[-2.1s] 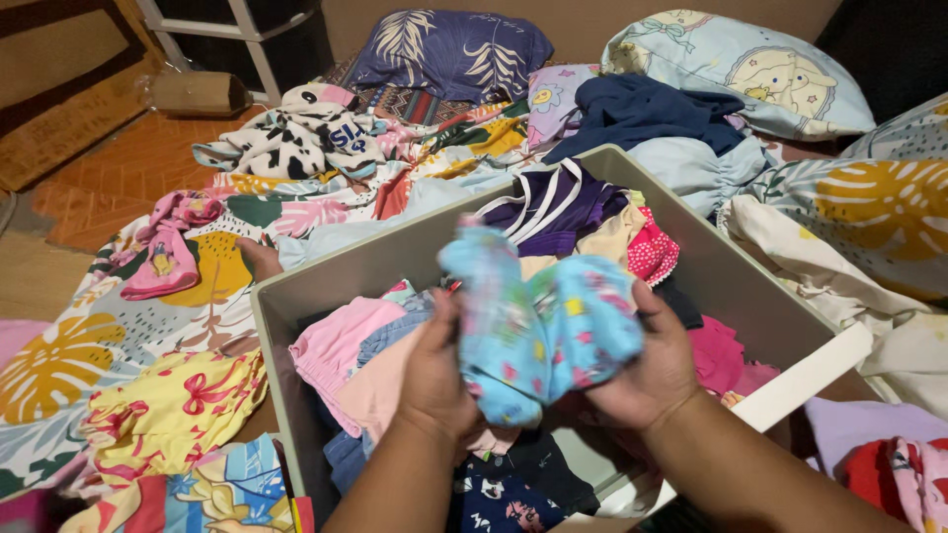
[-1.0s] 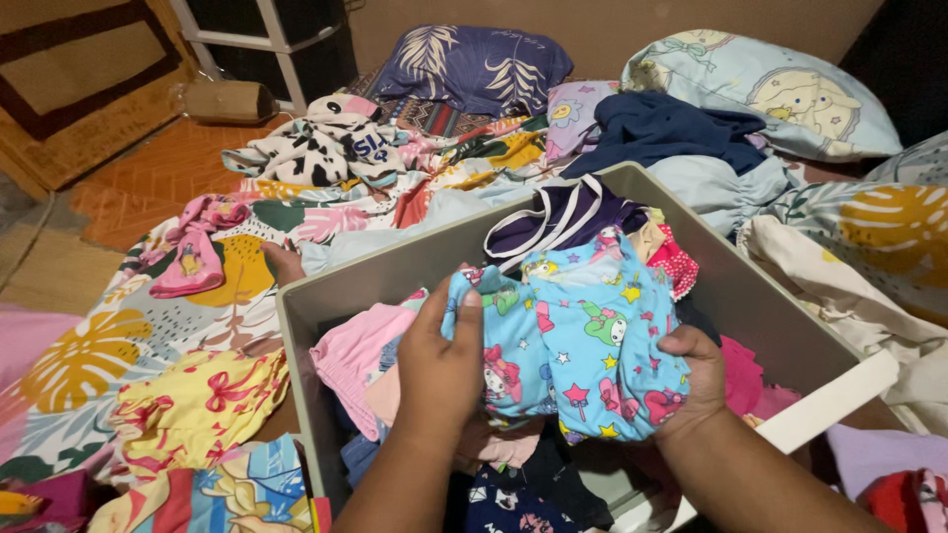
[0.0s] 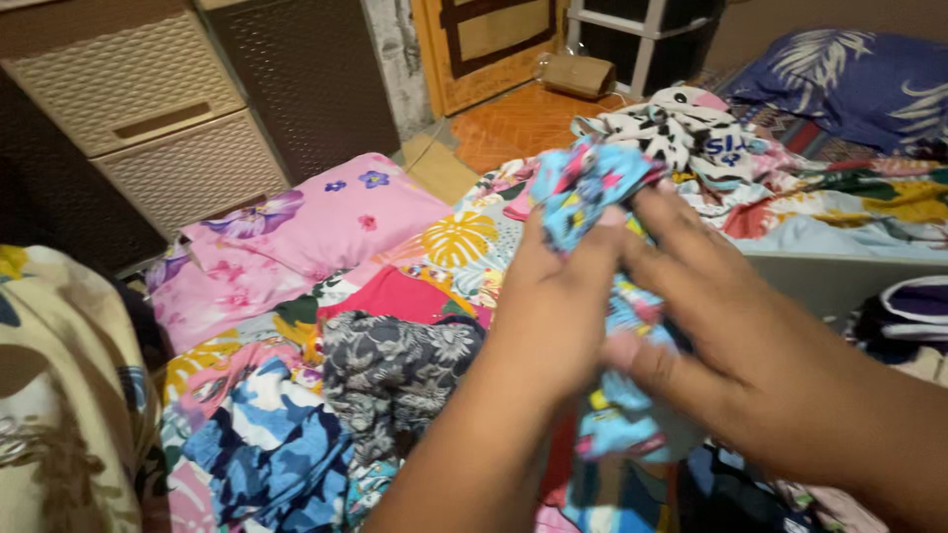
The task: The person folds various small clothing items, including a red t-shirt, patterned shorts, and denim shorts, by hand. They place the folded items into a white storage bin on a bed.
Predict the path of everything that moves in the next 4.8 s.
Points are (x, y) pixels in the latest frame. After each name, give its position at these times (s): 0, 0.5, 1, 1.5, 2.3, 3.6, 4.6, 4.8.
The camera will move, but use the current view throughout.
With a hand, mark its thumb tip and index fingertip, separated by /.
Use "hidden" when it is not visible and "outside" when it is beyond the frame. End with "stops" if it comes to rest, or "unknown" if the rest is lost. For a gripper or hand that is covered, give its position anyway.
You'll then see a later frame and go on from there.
light blue cartoon-print shorts: (610, 281) (219, 233) (160, 346) (185, 357) (243, 383) (243, 383) (243, 383) hidden
pale peach shorts: (908, 471) (908, 471) (908, 471) (908, 471) (908, 471) (881, 448) (897, 468) outside
left hand: (620, 214)/(625, 188) (204, 210)/(240, 169) (145, 343)/(145, 328) (159, 297)/(177, 310) (809, 422)/(747, 351) (797, 411)/(760, 401) (792, 401)/(790, 417) outside
right hand: (625, 353)/(617, 237) (328, 354)/(225, 221) (147, 419)/(118, 330) (155, 388)/(123, 307) (873, 441)/(854, 409) (834, 462)/(814, 451) (921, 438)/(829, 449) (928, 472)/(855, 478)

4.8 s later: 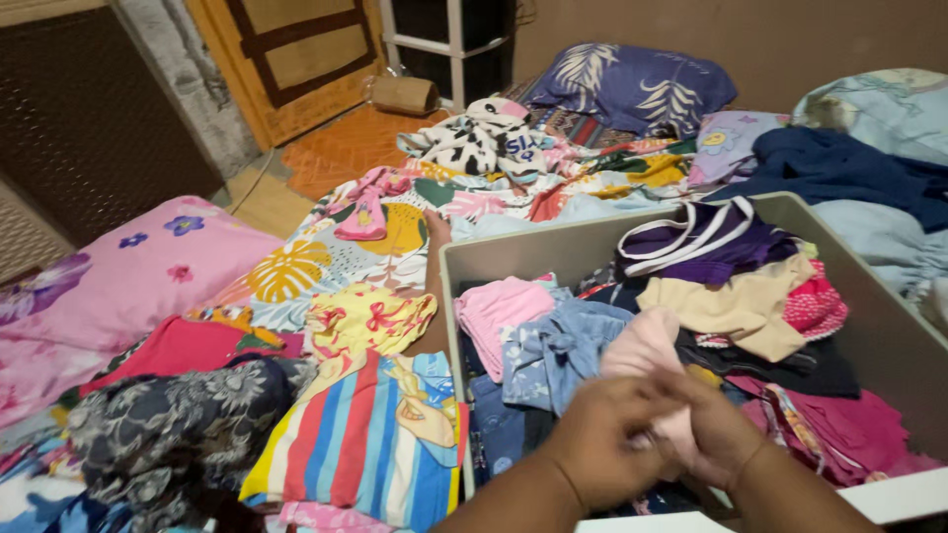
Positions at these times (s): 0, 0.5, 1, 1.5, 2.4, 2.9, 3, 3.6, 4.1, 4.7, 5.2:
pale peach shorts: (652, 370) (697, 322) (629, 407) stops
hot pink shorts with floral belt: (829, 429) (829, 429) (829, 429) (781, 431) (737, 302) (570, 279) (573, 277) (577, 272) (628, 265) (607, 293) (552, 284)
pink shorts with ribbon tie: hidden hidden hidden hidden (870, 360) hidden hidden hidden (655, 321) stops
blue denim shorts: hidden hidden hidden hidden (752, 236) (553, 255) stops
dark navy shorts: hidden hidden hidden hidden (902, 187) (530, 255) stops
left hand: (667, 458)/(673, 417) (553, 355)/(507, 336) (666, 406)/(699, 382) (760, 393)/(762, 416) (670, 297)/(680, 308) (529, 311)/(475, 303) (541, 314)/(479, 298) (552, 329)/(538, 298) (556, 346)/(547, 318) (571, 319)/(550, 286) (497, 305)/(535, 287)
right hand: (663, 362)/(628, 384) (634, 387)/(639, 346) (676, 392)/(663, 383) (748, 418)/(791, 412) (739, 333)/(714, 263) (557, 387)/(562, 301) (565, 386)/(579, 299) (588, 322)/(607, 284) (714, 256)/(690, 249) (715, 252)/(610, 261) (570, 380)/(572, 286)

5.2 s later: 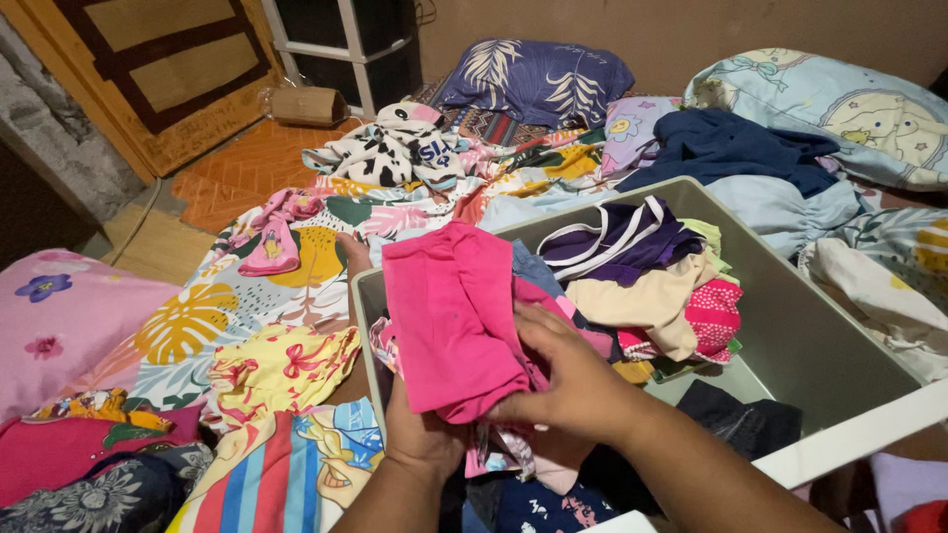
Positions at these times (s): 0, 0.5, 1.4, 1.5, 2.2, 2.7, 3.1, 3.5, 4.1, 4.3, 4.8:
hot pink shorts with floral belt: (459, 318) (471, 339) (498, 321) (477, 335) (537, 296) (553, 303) (550, 249) (556, 329) (506, 305) (508, 301) (520, 304)
left hand: (409, 344)/(450, 315) (447, 358)/(457, 329) (475, 366)/(479, 334) (479, 372)/(475, 338) (489, 365)/(475, 336) (546, 402)/(462, 322) (454, 331)/(469, 288) (504, 411)/(502, 374) (486, 377)/(426, 356) (495, 365)/(475, 346) (471, 375)/(452, 331)
right hand: (496, 418)/(486, 312) (554, 357)/(527, 344) (559, 248)/(552, 251) (485, 315)/(488, 309) (609, 255)/(606, 234) (641, 245)/(650, 216) (640, 197)/(636, 142) (635, 282)/(613, 253) (509, 418)/(478, 367) (491, 408)/(499, 302) (504, 413)/(490, 304)

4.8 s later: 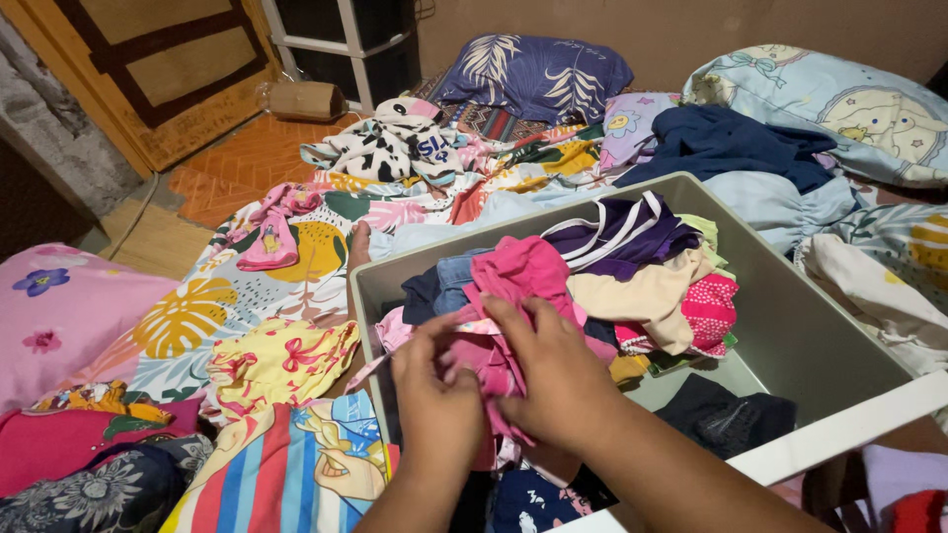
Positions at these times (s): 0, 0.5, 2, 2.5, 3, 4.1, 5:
hot pink shorts with floral belt: (518, 296) (610, 302) (629, 141) (557, 207) (595, 243) (499, 250) (582, 262)
pink shorts with ribbon tie: (481, 370) (481, 370) (601, 275) (512, 351) (523, 357) (549, 337) (590, 372)
blue denim shorts: (456, 278) (456, 278) (456, 278) (456, 278) (456, 278) (456, 278) (478, 289)
left hand: (469, 367)/(451, 323) (483, 362)/(413, 322) (452, 360)/(452, 349) (380, 362)/(462, 332) (430, 354)/(474, 342) (447, 309)/(533, 275) (515, 345)/(494, 299)
right hand: (502, 404)/(488, 297) (630, 282)/(643, 230) (676, 282)/(636, 201) (644, 293)/(609, 239) (643, 324)/(637, 262) (527, 366)/(529, 280) (606, 364)/(596, 340)

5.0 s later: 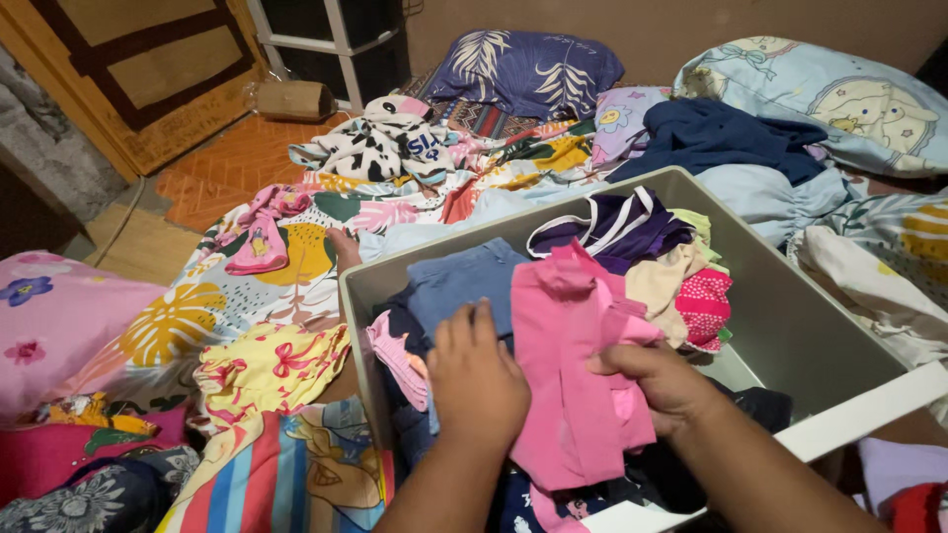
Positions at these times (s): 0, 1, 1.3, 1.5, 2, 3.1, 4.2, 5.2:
hot pink shorts with floral belt: (570, 259) hidden hidden hidden hidden hidden (615, 424) (615, 424)
pink shorts with ribbon tie: (578, 370) (603, 340) (608, 332) (656, 307) (637, 310) (623, 426) (678, 388) (678, 388)
blue denim shorts: (462, 289) (500, 302) (497, 311) (505, 309) (500, 319) (566, 350) (545, 398) (512, 314)
left hand: (504, 344)/(482, 298) (494, 326)/(481, 326) (488, 358)/(412, 272) (489, 358)/(440, 298) (445, 322)/(429, 308) (477, 347)/(419, 296) (467, 386)/(484, 359) (362, 241)/(383, 236)
right hand: (596, 361)/(586, 337) (628, 333)/(605, 321) (644, 331)/(626, 318) (692, 328)/(657, 295) (693, 321)/(630, 289) (627, 289)/(600, 259) (561, 346)/(586, 271) (719, 171)/(671, 199)

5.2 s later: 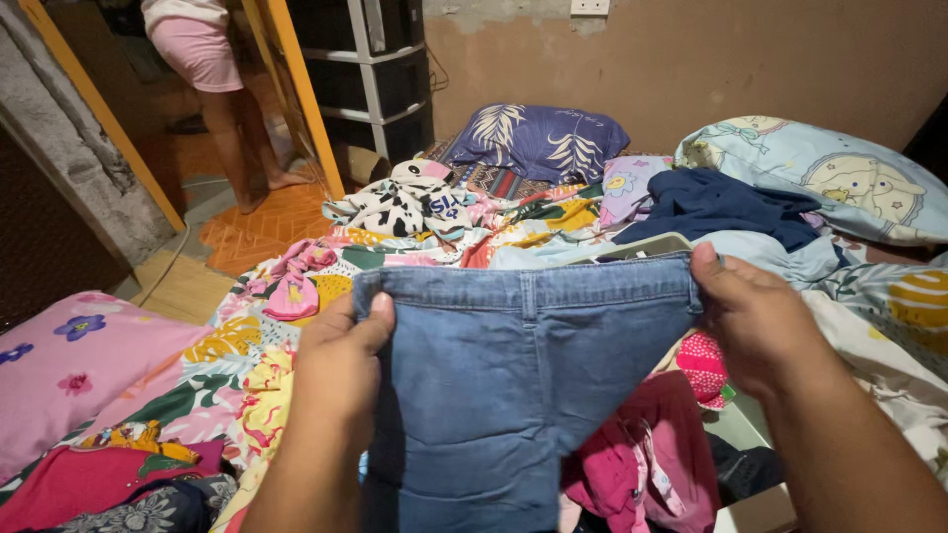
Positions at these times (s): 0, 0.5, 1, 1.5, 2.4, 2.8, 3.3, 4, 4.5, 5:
hot pink shorts with floral belt: (604, 474) (604, 474) (604, 474) (604, 474) (604, 474) (604, 474) (604, 474) (604, 474) (565, 404) (548, 402)
pink shorts with ribbon tie: (670, 444) (670, 444) (670, 444) (670, 444) (670, 444) (670, 444) (670, 444) (670, 444) (659, 460) (637, 391)
blue denim shorts: (511, 370) (539, 353) (579, 407) (548, 399) (510, 343) (438, 410) (187, 514) (75, 530) stops
left hand: (385, 299)/(403, 295) (390, 298)/(374, 303) (564, 304)/(550, 290) (529, 421)/(504, 334) (450, 348)/(435, 279) (245, 384)/(180, 334) outside (211, 454)/(164, 407) (609, 411)/(507, 372) (561, 424)/(495, 371)
right hand: (701, 246)/(661, 268) (753, 241)/(727, 251) (574, 232)/(550, 206) (607, 315)/(564, 229) (541, 345)/(533, 278) (428, 334)/(432, 313) (87, 488)/(118, 441) (449, 371)/(448, 343) (627, 441)/(634, 415) (630, 355)/(619, 348)

